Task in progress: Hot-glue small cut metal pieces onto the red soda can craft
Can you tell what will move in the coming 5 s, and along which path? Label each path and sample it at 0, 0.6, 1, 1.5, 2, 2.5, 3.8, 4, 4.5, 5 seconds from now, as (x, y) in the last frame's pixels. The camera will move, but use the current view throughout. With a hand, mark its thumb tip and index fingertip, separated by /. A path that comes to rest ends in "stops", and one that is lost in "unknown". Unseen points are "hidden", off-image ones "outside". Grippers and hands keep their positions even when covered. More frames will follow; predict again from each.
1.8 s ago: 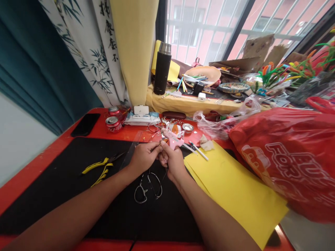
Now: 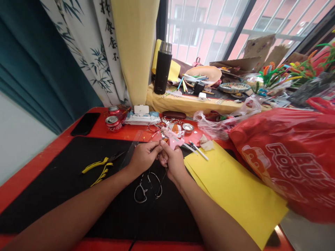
left hand: (163, 146)/(163, 153) (162, 145)/(162, 151) (162, 145)/(162, 152) (162, 145)/(161, 153) (162, 146)/(163, 151) (164, 145)/(164, 142) (162, 141)/(160, 137) stops

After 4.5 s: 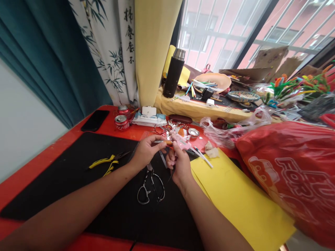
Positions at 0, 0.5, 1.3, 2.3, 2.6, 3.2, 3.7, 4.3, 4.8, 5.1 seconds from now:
left hand: (169, 144)/(166, 140) (169, 144)/(166, 140) (168, 142)/(166, 139) (169, 143)/(166, 139) (169, 144)/(167, 141) (168, 144)/(165, 142) (169, 147)/(165, 144) (167, 149)/(166, 149) (167, 149)/(168, 152) (167, 148)/(165, 156)

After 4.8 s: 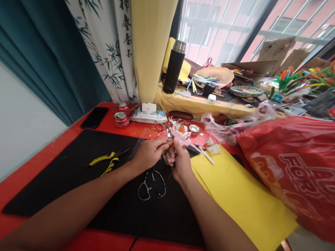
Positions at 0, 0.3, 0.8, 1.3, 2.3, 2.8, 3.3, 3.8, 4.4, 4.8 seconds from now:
pink hot glue gun: (181, 139) (180, 140) (180, 141) (180, 140) (185, 139) (183, 140) (186, 139) (187, 148) (181, 150) (181, 149)
small orange and silver metal piece: (169, 143) (168, 142) (168, 142) (167, 141) (168, 140) (166, 137) (161, 133) (160, 135) stops
left hand: (167, 145)/(169, 149) (167, 144)/(165, 152) (168, 146)/(164, 154) (168, 145)/(166, 152) (168, 140)/(169, 142) (166, 134)/(166, 137) (162, 131)/(163, 134) (162, 134)/(162, 135) (163, 136)/(163, 137) (163, 137)/(163, 137)
right hand: (173, 135)/(174, 156) (169, 137)/(172, 155) (168, 138)/(173, 155) (168, 139)/(173, 156) (171, 138)/(176, 159) (173, 139)/(175, 158) (180, 139)/(173, 146) (180, 147)/(176, 155) (175, 151)/(170, 163) (175, 150)/(175, 172)

